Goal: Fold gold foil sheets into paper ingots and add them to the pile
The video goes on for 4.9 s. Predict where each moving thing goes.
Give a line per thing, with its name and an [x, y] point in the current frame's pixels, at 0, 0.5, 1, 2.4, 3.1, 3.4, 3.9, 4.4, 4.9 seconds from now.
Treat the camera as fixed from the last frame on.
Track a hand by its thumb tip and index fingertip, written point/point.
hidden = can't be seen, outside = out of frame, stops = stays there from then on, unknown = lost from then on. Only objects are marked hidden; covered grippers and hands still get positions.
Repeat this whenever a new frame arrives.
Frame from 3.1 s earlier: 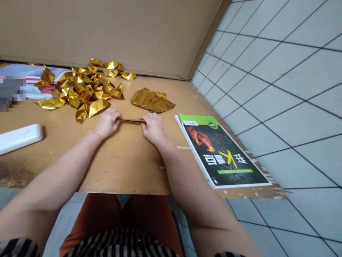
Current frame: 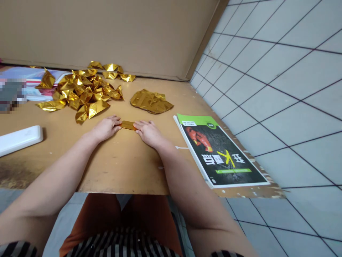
gold foil sheet: [128, 125] [128, 125] [127, 124] [131, 129] [136, 125] [136, 124] [131, 122] [129, 118] [129, 118]
left hand: [121, 127]/[123, 123] [120, 124]/[120, 127] [120, 116]/[115, 122] [136, 127]/[129, 130] [131, 128]/[126, 131] [126, 127]/[123, 130] [120, 124]/[119, 127] [117, 121]/[120, 117] [119, 119]/[119, 117]
right hand: [136, 130]/[130, 127] [136, 129]/[133, 130] [135, 125]/[134, 128] [136, 111]/[139, 124] [142, 107]/[150, 122] [143, 108]/[150, 122] [140, 110]/[148, 124] [139, 113]/[140, 116] [136, 118]/[138, 116]

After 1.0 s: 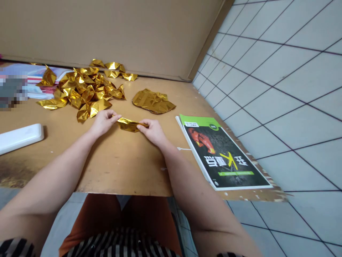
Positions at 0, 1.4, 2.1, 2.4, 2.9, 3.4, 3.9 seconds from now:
gold foil sheet: [129, 124] [133, 130] [139, 125] [138, 124] [134, 122] [131, 118] [131, 118]
left hand: [121, 116]/[117, 121] [139, 127]/[131, 130] [133, 128]/[128, 131] [128, 127]/[125, 130] [122, 124]/[121, 127] [119, 120]/[122, 117] [121, 119]/[121, 117]
right hand: [136, 125]/[135, 128] [138, 111]/[141, 124] [145, 107]/[153, 122] [146, 108]/[153, 122] [143, 110]/[151, 124] [142, 113]/[143, 116] [138, 118]/[141, 116]

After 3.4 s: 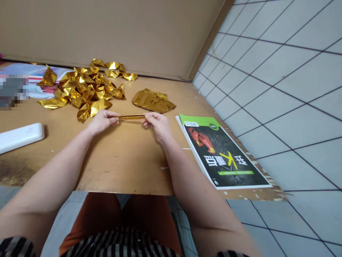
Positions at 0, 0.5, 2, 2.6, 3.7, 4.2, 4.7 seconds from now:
left hand: [119, 120]/[122, 117] [121, 119]/[121, 116] [123, 119]/[119, 122] [121, 118]/[120, 119] [128, 118]/[120, 118] [124, 119]/[122, 119] [130, 118]/[121, 119]
right hand: [142, 113]/[143, 116] [138, 118]/[141, 116] [137, 123]/[137, 119] [140, 123]/[138, 121] [142, 122]/[142, 120] stops

